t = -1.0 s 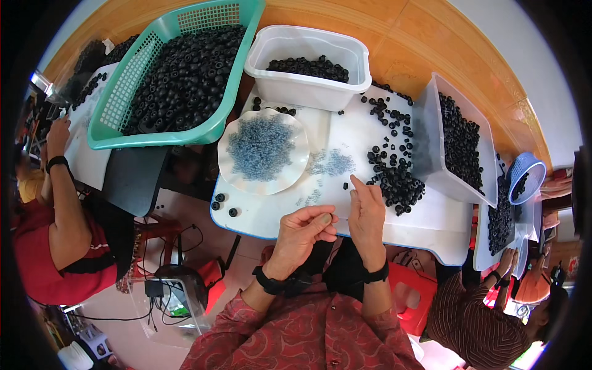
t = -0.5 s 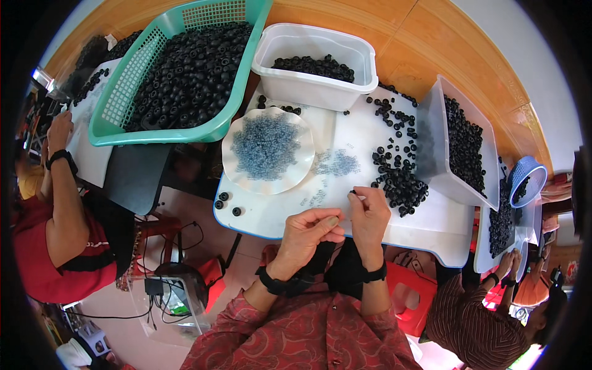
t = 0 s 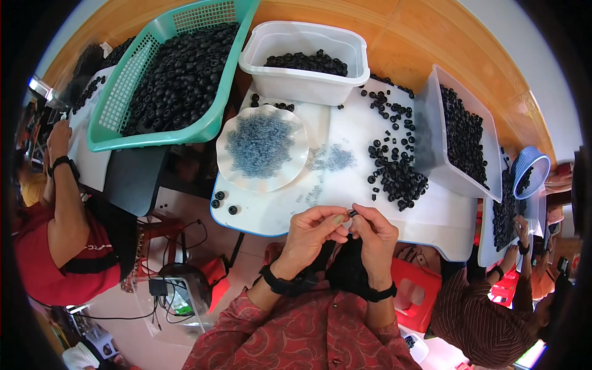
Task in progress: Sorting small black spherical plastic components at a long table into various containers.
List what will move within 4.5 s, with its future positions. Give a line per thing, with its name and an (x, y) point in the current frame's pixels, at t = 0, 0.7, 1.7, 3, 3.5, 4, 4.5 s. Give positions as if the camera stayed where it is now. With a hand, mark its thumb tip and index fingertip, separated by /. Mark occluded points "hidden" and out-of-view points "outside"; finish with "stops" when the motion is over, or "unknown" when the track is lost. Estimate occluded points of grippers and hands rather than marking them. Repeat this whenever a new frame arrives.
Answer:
small black cylindrical plastic insert: (352, 214) (361, 221) (360, 226) stops
left hand: (336, 218)/(343, 209) (340, 221)/(354, 211) (339, 222)/(352, 214) (343, 228)/(351, 218) stops
right hand: (356, 219)/(354, 207) (362, 224)/(362, 218) (361, 230)/(362, 224) (357, 233)/(360, 228) (357, 236)/(362, 229) (354, 236)/(359, 225) (360, 234)/(362, 226)

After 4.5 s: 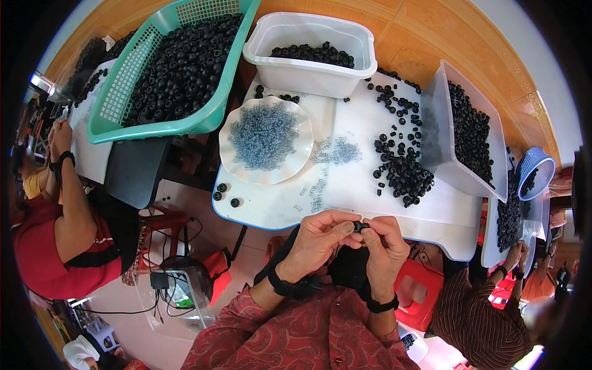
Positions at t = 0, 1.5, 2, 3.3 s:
right hand: (364, 230)/(367, 222) (359, 236)/(365, 232) stops

